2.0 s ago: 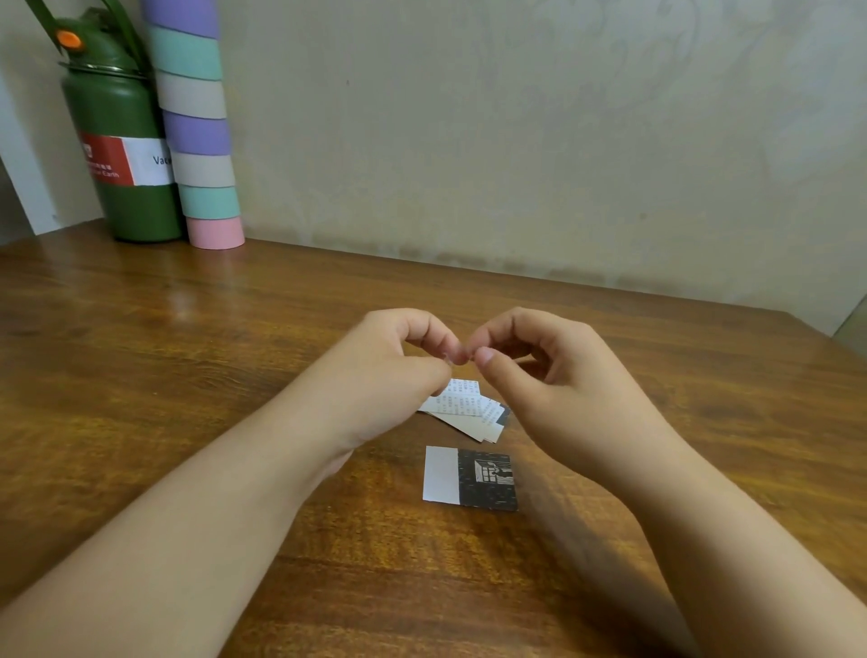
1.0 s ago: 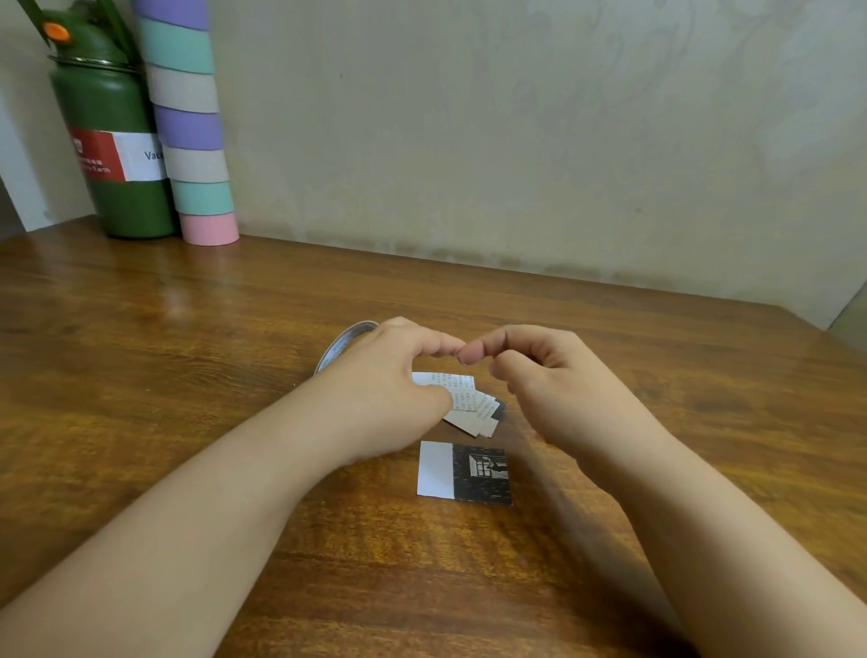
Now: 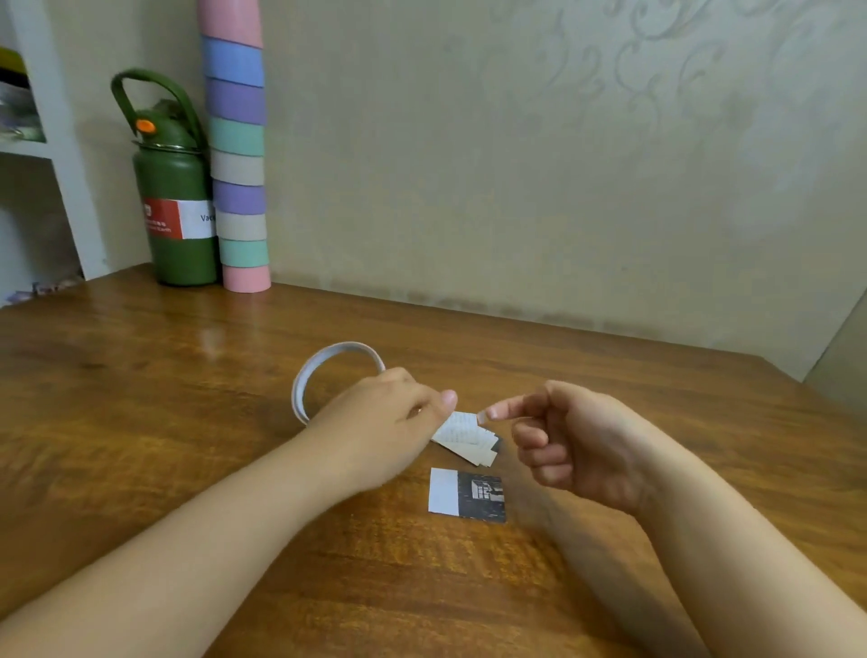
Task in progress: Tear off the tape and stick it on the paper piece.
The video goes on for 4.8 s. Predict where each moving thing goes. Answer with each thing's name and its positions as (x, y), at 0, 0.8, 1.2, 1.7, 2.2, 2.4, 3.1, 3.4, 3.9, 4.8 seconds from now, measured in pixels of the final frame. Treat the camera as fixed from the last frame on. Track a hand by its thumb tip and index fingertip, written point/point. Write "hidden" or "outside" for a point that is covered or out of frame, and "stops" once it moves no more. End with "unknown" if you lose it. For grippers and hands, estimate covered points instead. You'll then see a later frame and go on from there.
white tape roll: (339, 385) (357, 417) (358, 422) (360, 423) (360, 426) (359, 425) (339, 427) (336, 428) (337, 428) (347, 430)
white paper piece with printed text: (455, 427) (455, 427) (455, 427) (455, 427) (455, 427) (455, 427) (455, 427) (455, 427) (446, 424) (491, 481)
small translucent tape piece: (481, 418) (456, 487) (460, 489) (466, 491) (465, 492) (465, 492) (465, 492) (465, 492) hidden hidden
left hand: (455, 389)/(452, 420) (467, 491)/(466, 481) (466, 501)/(465, 481) (464, 531)/(483, 488) (458, 520)/(485, 483) (465, 517)/(485, 483) (441, 513)/(463, 505) (440, 510)/(460, 502) (447, 523)/(466, 486) (448, 533)/(460, 483)
right hand: (529, 408)/(487, 421) (506, 476)/(457, 491) (502, 476)/(460, 498) (498, 474)/(466, 494) (516, 457)/(478, 469) (504, 470)/(466, 483) (510, 482)/(462, 485) (523, 461)/(490, 456) (456, 416)/(464, 393) (477, 465)/(523, 490)

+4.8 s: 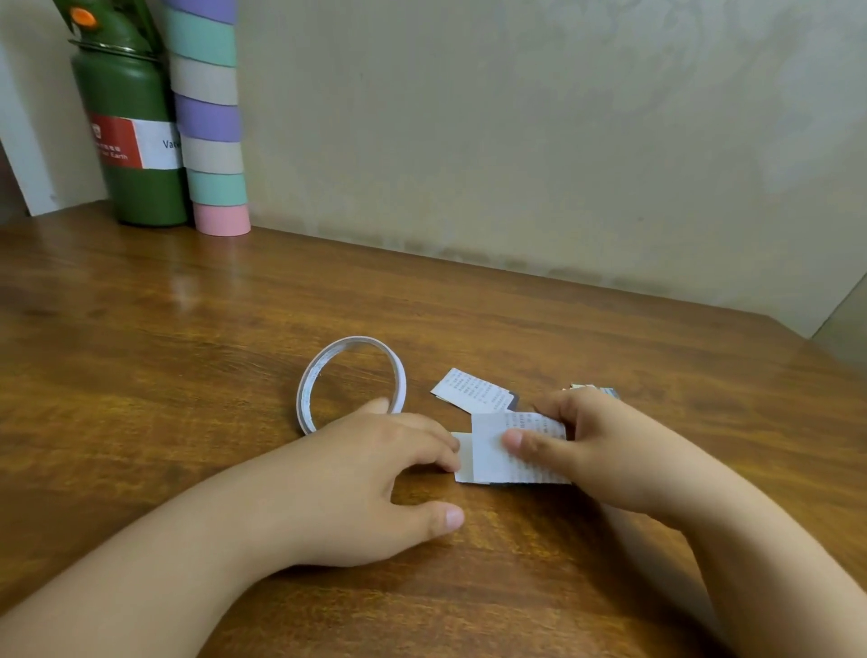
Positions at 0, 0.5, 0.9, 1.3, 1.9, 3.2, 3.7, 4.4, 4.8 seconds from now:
white tape roll: (351, 389) (354, 387) (355, 388) (356, 391) (361, 395) (361, 395) (350, 361) (349, 349) (350, 349)
white paper piece with printed text: (520, 448) (502, 457) (499, 458) (500, 456) (504, 459) (505, 461) (503, 390) (486, 384) (486, 384)
left hand: (474, 506)/(481, 449) (474, 500)/(481, 463) (474, 501)/(481, 468) (477, 513)/(485, 471) (469, 521)/(495, 482) (467, 519)/(494, 488) (480, 389)/(459, 394) (454, 373)/(443, 404) (455, 373)/(442, 406)
right hand: (501, 429)/(554, 456) (476, 437)/(509, 447) (474, 441)/(507, 452) (475, 441)/(509, 455) (508, 443)/(528, 452) (505, 453)/(525, 457) (513, 390)/(527, 401) (502, 375)/(525, 398) (503, 373)/(527, 396)

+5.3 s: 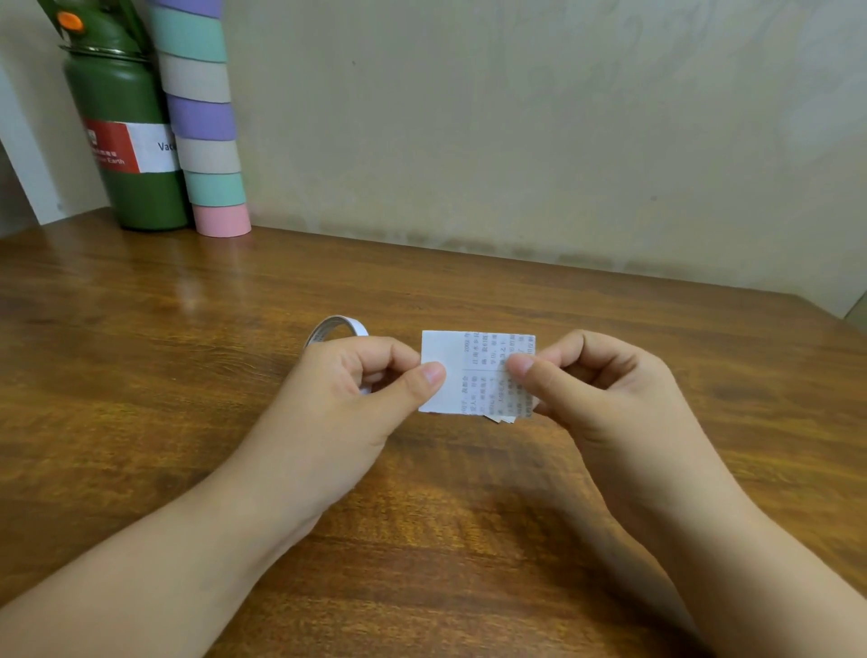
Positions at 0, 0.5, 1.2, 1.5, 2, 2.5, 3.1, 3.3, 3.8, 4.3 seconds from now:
white tape roll: (336, 343) (339, 345) (347, 352) (331, 369) (327, 386) (327, 387) (328, 386) (329, 385) (398, 387) (434, 390)
white paper piece with printed text: (477, 373) (481, 374) (496, 383) (485, 400) (479, 473) (475, 479) (476, 479) (478, 480) (611, 412) (636, 415)
left hand: (447, 367)/(437, 401) (448, 367)/(442, 400) (480, 369)/(458, 400) (456, 393)/(434, 426) (459, 453)/(434, 460) (457, 455)/(434, 460) (457, 453)/(435, 458) (456, 454)/(434, 459) (407, 387)/(458, 378) (447, 399)/(498, 341)
right hand: (503, 360)/(533, 383) (500, 362)/(532, 379) (462, 384)/(464, 379) (479, 380)/(491, 415) (469, 450)/(503, 462) (455, 451)/(482, 425) (453, 452)/(470, 424) (466, 439)/(474, 428) (620, 383)/(631, 385) (466, 381)/(447, 349)

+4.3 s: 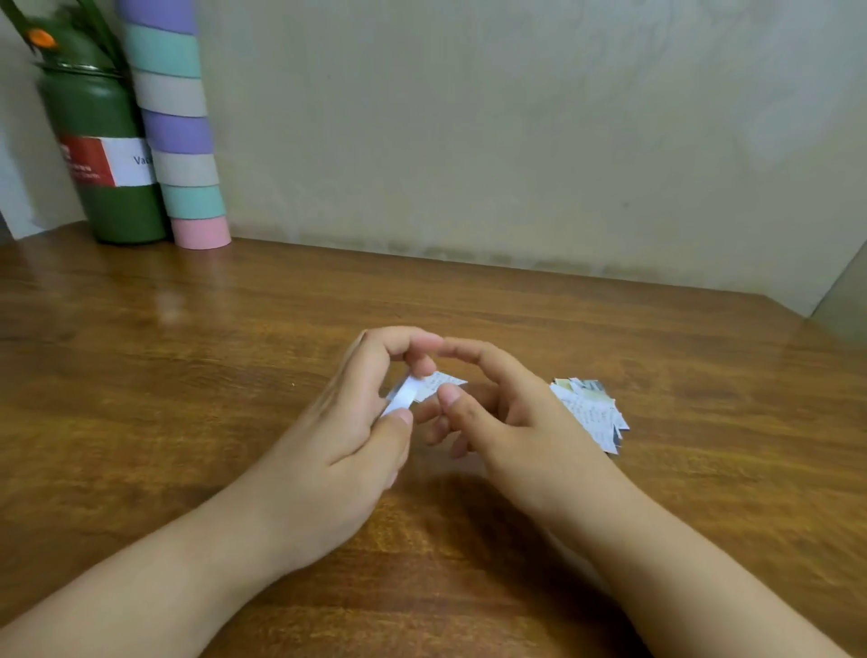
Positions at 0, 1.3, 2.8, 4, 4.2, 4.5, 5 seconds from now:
white tape roll: (398, 399) (413, 367) (410, 389) (341, 378) (329, 389) (306, 408) (323, 439)
small white-backed tape piece: hidden hidden hidden (453, 352) (456, 342) (425, 327) (397, 346)
left hand: (412, 407)/(458, 350) (442, 392)/(453, 406) (421, 388)/(429, 410) (341, 345)/(362, 287) (365, 378)/(432, 379) (404, 434)/(448, 346) (374, 396)/(424, 382)
right hand: (435, 389)/(416, 358) (440, 377)/(440, 346) (422, 398)/(427, 400) (471, 357)/(439, 355) (482, 351)/(439, 351) (478, 395)/(408, 337) (456, 403)/(386, 342)

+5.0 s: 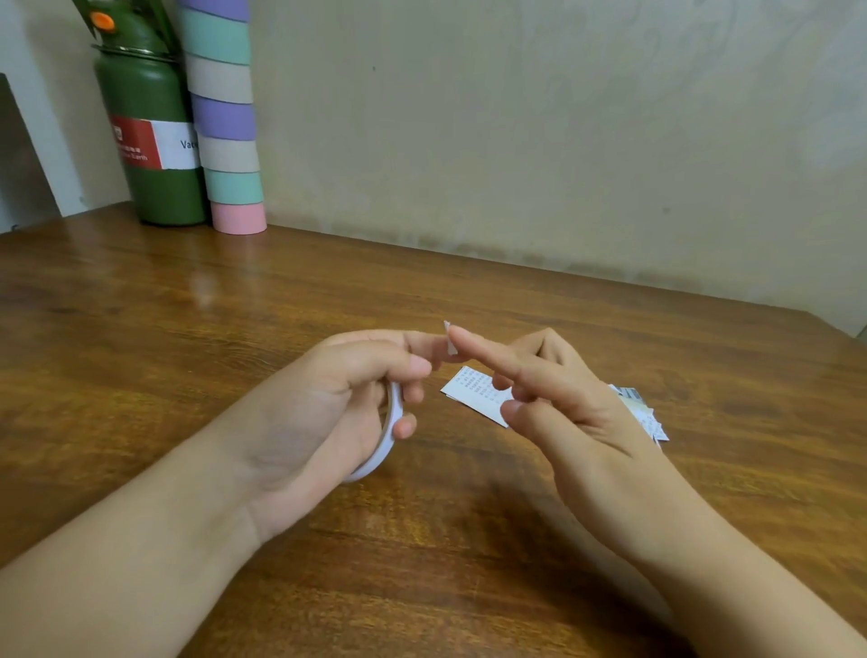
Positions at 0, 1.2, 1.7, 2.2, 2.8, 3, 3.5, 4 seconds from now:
white tape roll: (373, 427) (371, 425) (335, 381) (404, 368) (419, 350) (415, 343) (422, 347) (430, 354)
small white-backed tape piece: (450, 339) (446, 346) (481, 361) (531, 357) (543, 352) stops
left hand: (424, 388)/(476, 377) (440, 376)/(454, 378) (452, 381)/(494, 363) (505, 416)/(552, 355) (518, 419)/(574, 343) (517, 428)/(574, 343) (514, 427)/(576, 351) (508, 432)/(574, 363)
right hand: (505, 400)/(442, 334) (529, 395)/(462, 335) (515, 374)/(498, 365) (527, 370)/(530, 376) (532, 364)/(531, 372) (531, 369)/(528, 374) stops

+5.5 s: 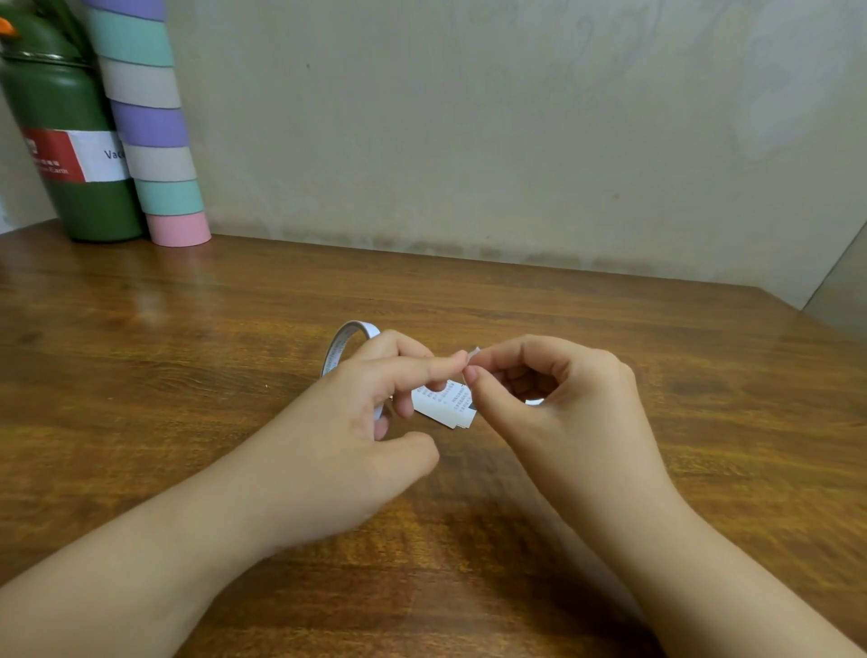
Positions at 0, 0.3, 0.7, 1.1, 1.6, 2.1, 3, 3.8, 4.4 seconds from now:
white tape roll: (354, 366) (357, 367) (359, 369) (363, 371) (365, 372) (351, 356) (356, 359) (363, 363) (371, 375)

